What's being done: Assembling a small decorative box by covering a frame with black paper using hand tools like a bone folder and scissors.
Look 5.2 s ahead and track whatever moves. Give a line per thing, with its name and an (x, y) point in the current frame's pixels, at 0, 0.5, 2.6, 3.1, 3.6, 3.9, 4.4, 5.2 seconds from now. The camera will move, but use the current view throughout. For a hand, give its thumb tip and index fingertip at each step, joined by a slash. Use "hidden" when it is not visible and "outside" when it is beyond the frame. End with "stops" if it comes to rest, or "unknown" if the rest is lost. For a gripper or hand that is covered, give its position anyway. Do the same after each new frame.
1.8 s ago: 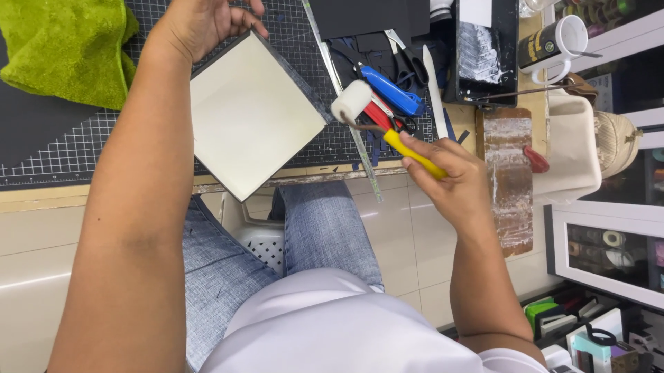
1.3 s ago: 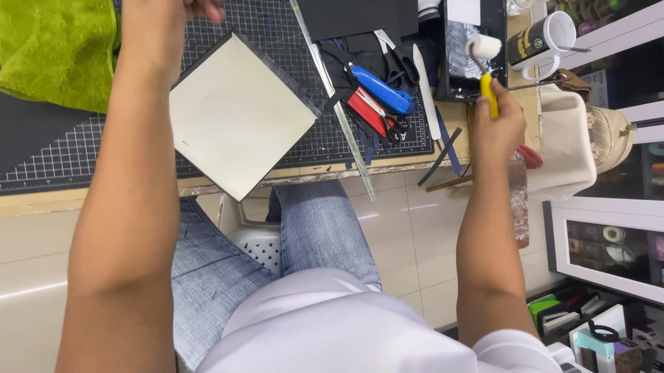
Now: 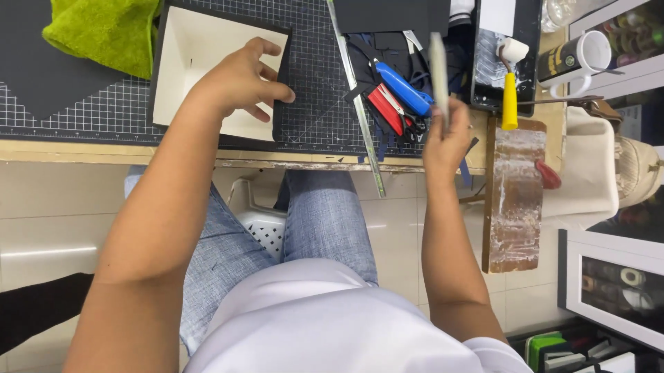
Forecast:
white bone folder: (440, 79) (327, 80) (366, 96) (323, 72) (328, 52) (315, 109) (335, 109) (398, 114)
green towel: (106, 33) (106, 33) hidden (115, 57) stops
large black paper sheet: (52, 62) (52, 62) hidden (47, 100) stops
left hand: (289, 97)/(277, 52) (293, 80)/(279, 58) unknown
right hand: (437, 110)/(438, 105) (342, 99)/(344, 82) (372, 114)/(373, 120) (332, 78)/(333, 61) (338, 66)/(344, 42) (323, 121)/(326, 99) (349, 126)/(354, 105) (295, 71)/(301, 48)

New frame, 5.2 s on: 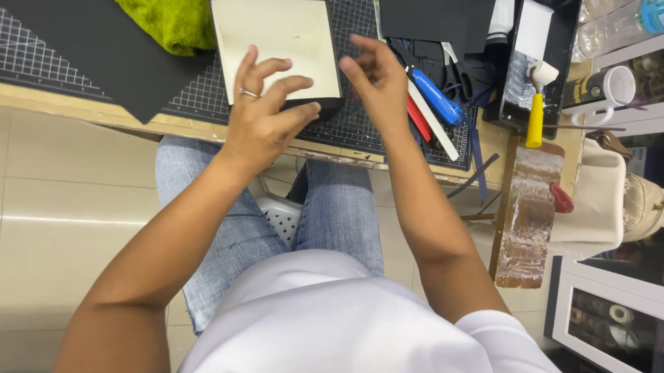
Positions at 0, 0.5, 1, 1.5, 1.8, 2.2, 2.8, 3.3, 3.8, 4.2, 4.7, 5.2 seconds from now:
black box with cream interior: (278, 54) (275, 56) (274, 57) (276, 60) stops
left hand: (325, 114)/(315, 110) (331, 105)/(318, 111) (331, 104)/(310, 118) (326, 111)/(318, 112) (325, 111)/(310, 106) (313, 113)/(303, 114) (298, 111)/(286, 111) (280, 113)/(268, 118) (265, 115)/(251, 115) (254, 115)/(233, 119) (255, 123)/(247, 98) (257, 122)/(247, 118)
right hand: (346, 63)/(353, 43) (341, 67)/(342, 56) (338, 108)/(327, 109) (332, 105)/(334, 96) (337, 102)/(332, 106) (322, 111)/(311, 105) (305, 110)/(288, 112) (284, 113)/(274, 119) (274, 110)/(260, 122) (278, 119)/(256, 112) (326, 113)/(315, 110) (326, 117)/(311, 103)

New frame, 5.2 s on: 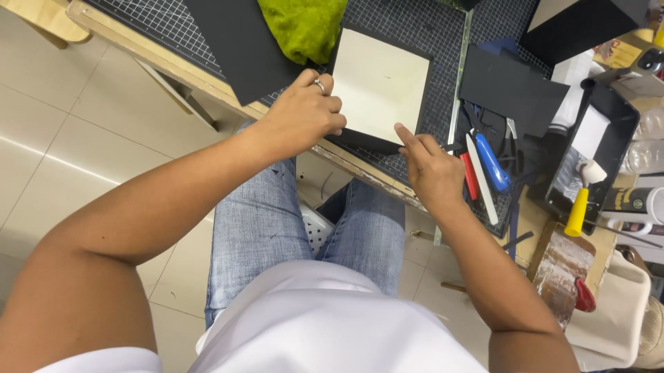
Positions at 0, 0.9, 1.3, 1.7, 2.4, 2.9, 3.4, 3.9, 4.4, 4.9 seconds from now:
black box with cream interior: (379, 89) (384, 92) (369, 99) (379, 99) (376, 102) (377, 99) (391, 103) (390, 99) (394, 103) (387, 96)
white bone folder: (481, 178) (483, 170) (493, 163) (450, 138) (385, 159) (455, 134) (443, 119) (456, 105) (417, 169) (444, 179)
left hand: (343, 132)/(337, 126) (380, 95)/(402, 49) (353, 58)/(350, 44) (339, 51)/(351, 45) (330, 52)/(339, 54) (335, 51)/(349, 45) (343, 78)/(344, 50) stops
right hand: (405, 146)/(398, 131) (499, 174)/(498, 176) (502, 171)/(500, 171) (454, 154)/(454, 128) (399, 179)/(397, 155) (455, 155)/(468, 130) (435, 142)/(460, 111) (461, 132)/(467, 102) (437, 181)/(423, 162) (432, 174)/(433, 170)

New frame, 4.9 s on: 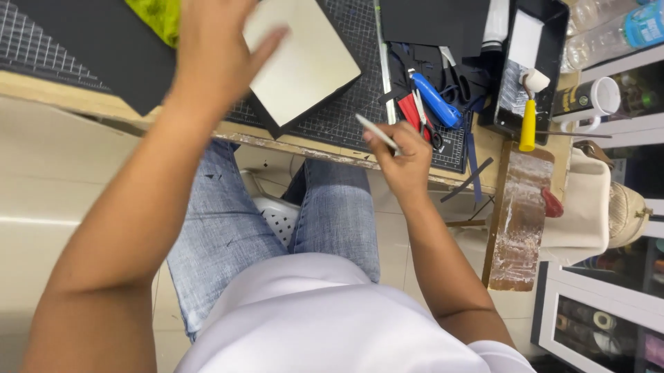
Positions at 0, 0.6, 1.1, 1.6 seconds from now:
white bone folder: (381, 136) (297, 150) (358, 123) (348, 122)
right hand: (365, 136)/(367, 130) (303, 118)/(296, 121) (358, 102)/(352, 91) (368, 95)/(346, 94)

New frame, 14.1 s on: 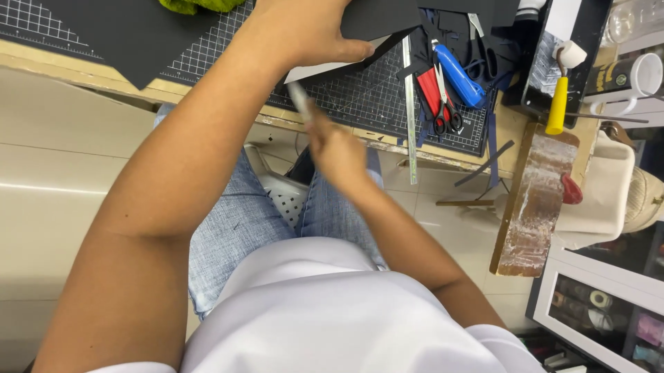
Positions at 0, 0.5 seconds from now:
white bone folder: (303, 106) (364, 84)
right hand: (314, 129)/(311, 99) (364, 98)/(368, 79)

